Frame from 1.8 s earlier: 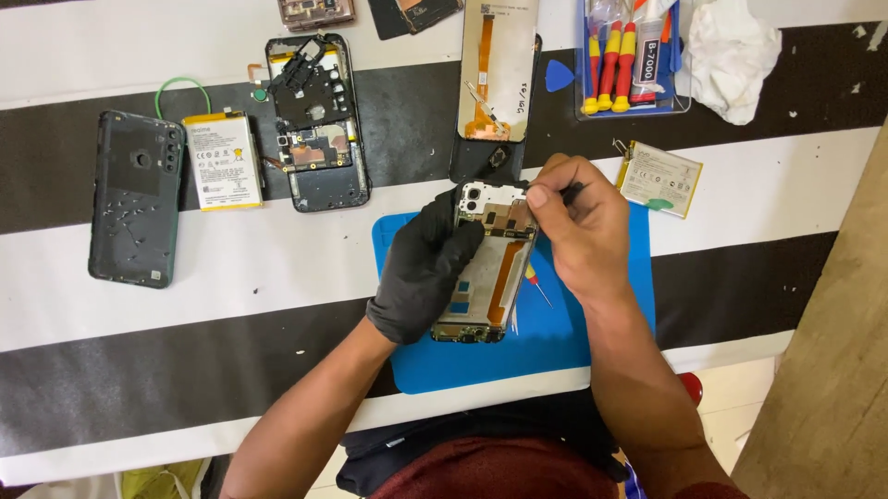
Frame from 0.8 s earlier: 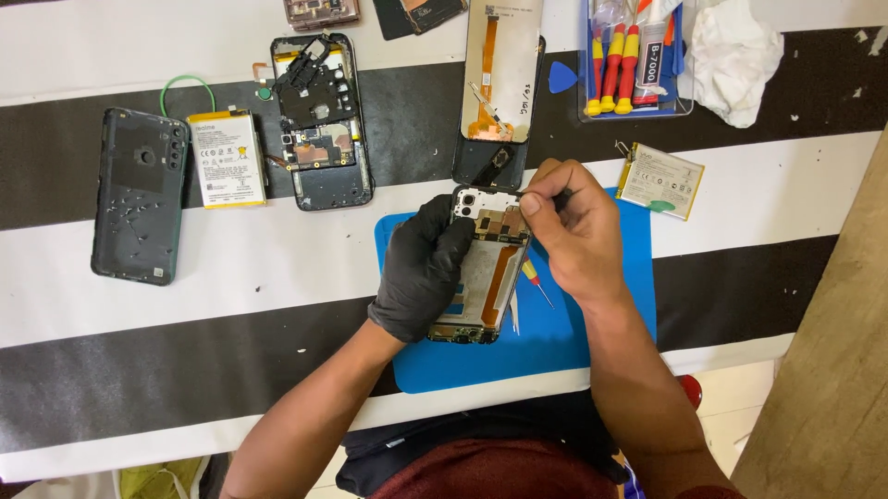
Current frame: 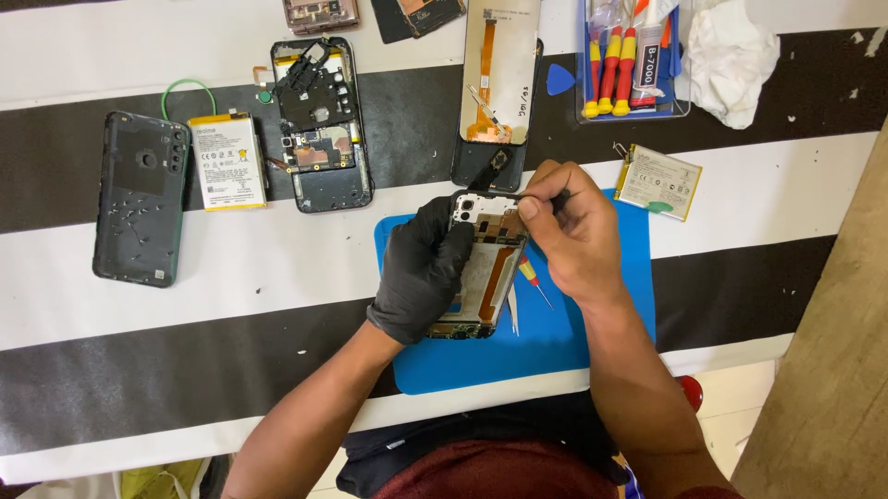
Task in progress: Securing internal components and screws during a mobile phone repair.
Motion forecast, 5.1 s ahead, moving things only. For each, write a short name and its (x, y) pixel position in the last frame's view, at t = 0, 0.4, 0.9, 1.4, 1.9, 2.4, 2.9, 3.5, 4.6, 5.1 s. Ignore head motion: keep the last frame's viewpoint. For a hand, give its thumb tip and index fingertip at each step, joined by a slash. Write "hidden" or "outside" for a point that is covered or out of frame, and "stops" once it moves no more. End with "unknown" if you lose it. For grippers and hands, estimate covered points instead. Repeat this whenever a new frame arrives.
opened phone chassis with white camera bracket: (480, 266) (485, 270) (498, 258) (479, 264) (474, 278) (479, 288) (478, 286) (478, 274) (469, 280) (469, 281)
small black-handled screwdriver: (559, 202) (566, 217) (588, 215) (611, 214) (636, 212) (570, 243) (563, 244) (532, 257) (570, 239) (571, 236)
left hand: (487, 223)/(479, 207) (494, 223)/(495, 206) (495, 251)/(500, 235) (491, 247)/(496, 219) (466, 215)/(467, 203) (470, 219)/(470, 209) (468, 216)/(468, 204) (469, 229)/(470, 206) (455, 214)/(452, 202) (460, 198)/(457, 201)
right hand: (525, 198)/(526, 202) (525, 216)/(528, 214) (520, 254)/(513, 230) (516, 242)/(483, 262) (655, 215)/(621, 206) (557, 243)/(565, 245) (552, 231)/(559, 243) (512, 233)/(519, 250) (561, 222)/(566, 240) (564, 220)/(572, 234)

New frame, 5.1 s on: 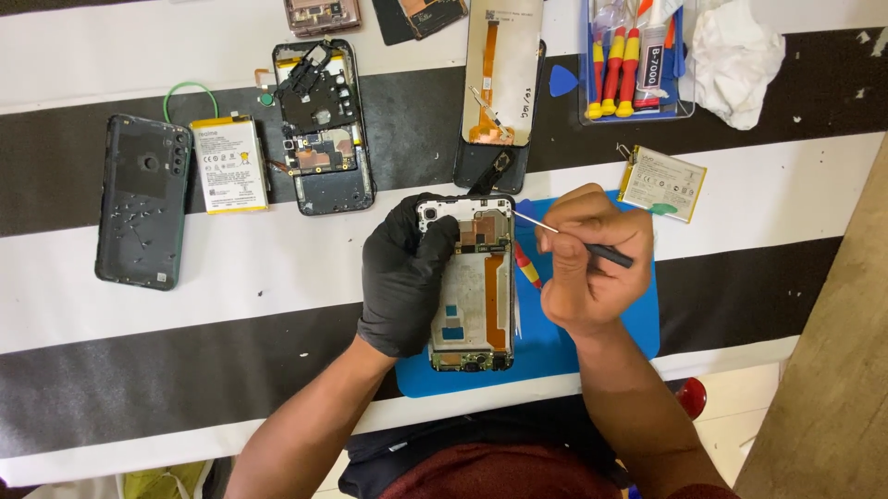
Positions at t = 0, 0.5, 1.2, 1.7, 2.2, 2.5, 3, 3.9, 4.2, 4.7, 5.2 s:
small black-handled screwdriver: (573, 240) (594, 217) (556, 208) (548, 207) (527, 226) (526, 226) (528, 231) (522, 229) (521, 230) (529, 228) (543, 212)
left hand: (461, 201)/(459, 203) (473, 201)/(458, 212) (461, 202)/(466, 203) (453, 207)/(465, 204) (440, 199)/(442, 196) (439, 198)/(443, 199) (437, 196)/(441, 208) (442, 198)/(447, 222) (440, 199)/(444, 223) (435, 213)/(439, 213) (436, 211)/(440, 198)
right hand: (566, 223)/(574, 237) (591, 206)/(594, 217) (550, 194)/(552, 205) (541, 194)/(544, 207) (514, 211)/(526, 226) (511, 207)/(524, 232) (512, 211)/(525, 236) (510, 212)/(523, 237) (512, 211)/(525, 236) (514, 207)/(529, 236) (516, 198)/(534, 213)

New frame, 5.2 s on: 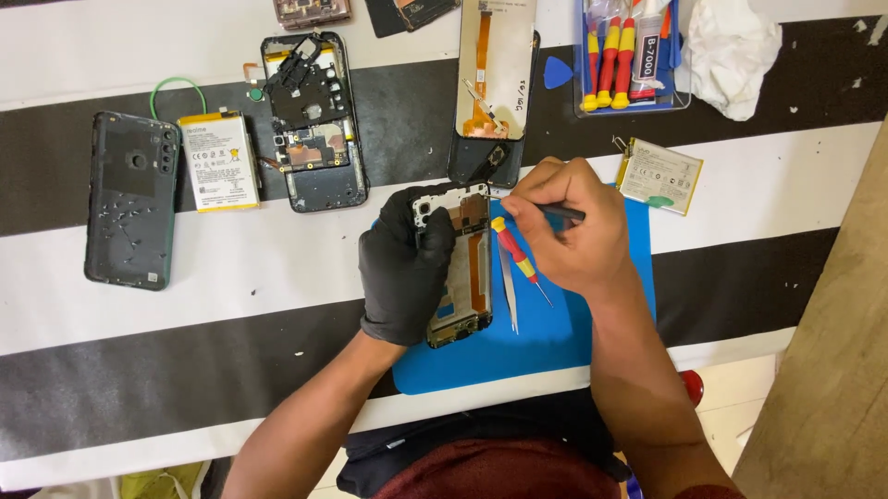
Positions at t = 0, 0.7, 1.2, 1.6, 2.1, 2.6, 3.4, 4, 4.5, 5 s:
opened phone chassis with white camera bracket: (459, 268) (452, 270) (454, 274) (455, 278) (463, 294) (462, 290) (459, 283) (457, 281) (459, 283) (466, 286)
small black-handled screwdriver: (538, 207) (530, 219) (529, 227) (529, 229) (533, 247) (525, 244) (536, 236) (568, 203) (543, 203) (541, 215)
left hand: (431, 206)/(435, 194) (459, 201)/(441, 196) (480, 209)/(461, 212) (465, 212)/(444, 205) (471, 221)/(454, 220) (464, 217)/(449, 218) (467, 212)/(449, 209) (475, 213)/(452, 203) (474, 216)/(451, 202) (485, 223)/(453, 200)
right hand: (511, 192)/(530, 208) (501, 205)/(523, 220) (498, 216)/(516, 229) (502, 218)/(518, 232) (516, 232)/(524, 256) (502, 228)/(520, 248) (508, 220)/(525, 240) (549, 197)/(564, 208) (549, 185)/(535, 206) (515, 194)/(538, 221)

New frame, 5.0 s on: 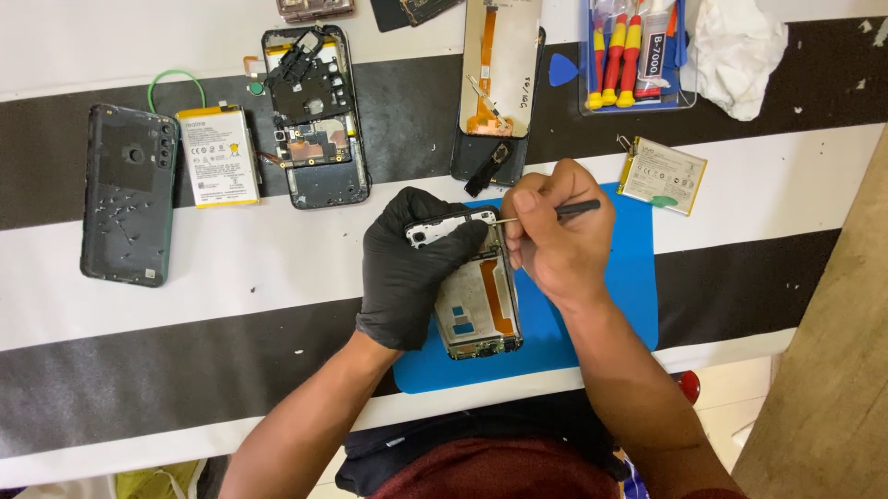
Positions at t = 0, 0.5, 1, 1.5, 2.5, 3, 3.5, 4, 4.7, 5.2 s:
opened phone chassis with white camera bracket: (469, 284) (461, 280) (459, 263) (464, 268) (469, 264) (479, 269) (471, 272) (477, 272) (476, 285) (479, 286)
small black-handled screwdriver: (547, 213) (545, 219) (591, 185) (530, 180) stops
metal tweezers: (513, 288) (513, 288) (513, 288) (528, 250) (565, 157) (569, 161) (554, 176) (569, 162) (578, 211) (575, 226)
left hand: (490, 221)/(457, 197) (479, 218)/(448, 211) (479, 197)/(442, 204) (474, 204)/(453, 186) (482, 192)/(467, 173) (502, 205)/(474, 187) (501, 205)/(471, 191) (510, 209)/(477, 186) (496, 218)/(468, 191) (485, 208)/(490, 206)
right hand: (521, 192)/(544, 220) (522, 193)/(540, 223) (563, 163)/(578, 192) (505, 272)/(529, 273) (549, 163)/(562, 146) (561, 158)/(571, 149) (540, 172)/(552, 158) (569, 160)/(574, 147) (560, 202)/(585, 198) (551, 208)/(582, 210)

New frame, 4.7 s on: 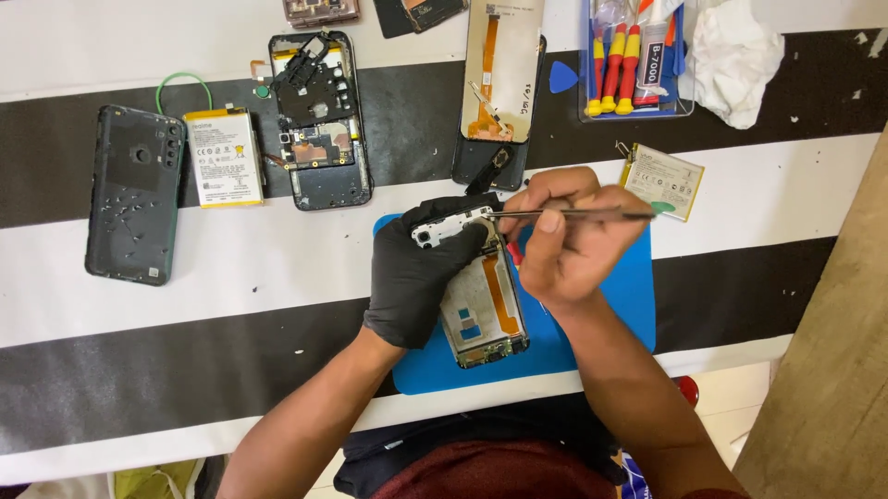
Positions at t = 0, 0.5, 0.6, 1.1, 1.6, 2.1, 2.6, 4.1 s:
metal tweezers: (573, 215) (571, 229) (571, 227) (563, 241) (547, 239) (552, 228) (566, 238) (585, 309)
left hand: (494, 222)/(468, 196) (484, 213)/(489, 210) (486, 213)/(488, 214) (478, 207)/(475, 207) (465, 209)/(461, 197) (471, 208)/(466, 197) (474, 215)/(468, 203) (488, 250)/(497, 225)
right hand: (557, 207)/(582, 203) (549, 212)/(579, 214) (550, 214)/(579, 216) (544, 228)/(576, 231) (521, 220)/(529, 220) (529, 212)/(550, 216) (548, 225)/(574, 231) (560, 295)/(593, 304)

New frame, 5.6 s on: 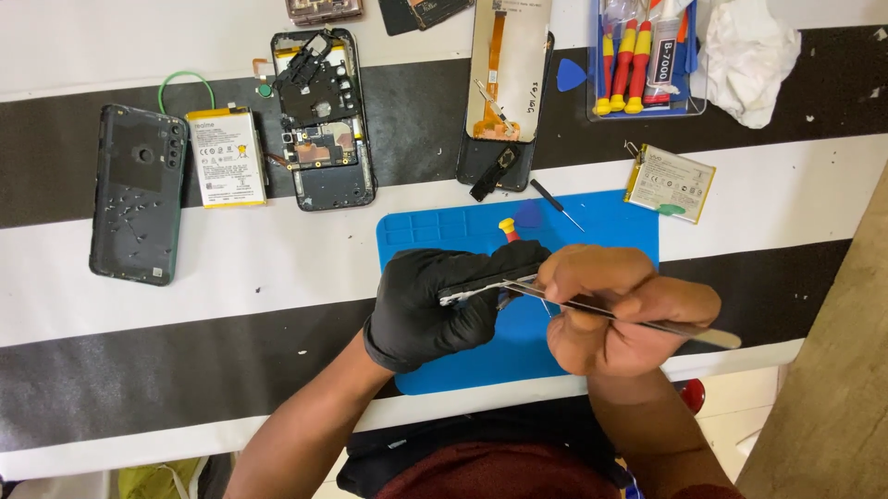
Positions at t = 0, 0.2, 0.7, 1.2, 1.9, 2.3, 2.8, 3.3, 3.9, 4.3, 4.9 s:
opened phone chassis with white camera bracket: (490, 287) (489, 287) (490, 298) (482, 280) (475, 265) (474, 262) (476, 262) (477, 264) (476, 260) (472, 260) (479, 256)
metal tweezers: (617, 313) (614, 321) (619, 333) (601, 315) (592, 297) (584, 305) (575, 315) (575, 310) (567, 314) (557, 315) (584, 302)
left hand: (489, 283)/(513, 254) (486, 289)/(512, 257) (493, 289)/(515, 261) (483, 278)/(509, 249) (398, 236)/(407, 214) (400, 238)/(409, 214) (397, 242)/(404, 217) (485, 277)/(496, 228) (488, 273)/(497, 222) (489, 281)/(495, 227) (485, 260)/(495, 225)
right hand: (562, 307)/(628, 304) (561, 314)/(627, 317) (551, 326)/(634, 326) (547, 304)/(613, 310) (559, 293)/(592, 300) (553, 300)/(592, 304) (528, 295)/(572, 322) (535, 301)/(566, 310) (526, 303)/(574, 314) (507, 292)/(521, 316) (536, 290)/(576, 299)

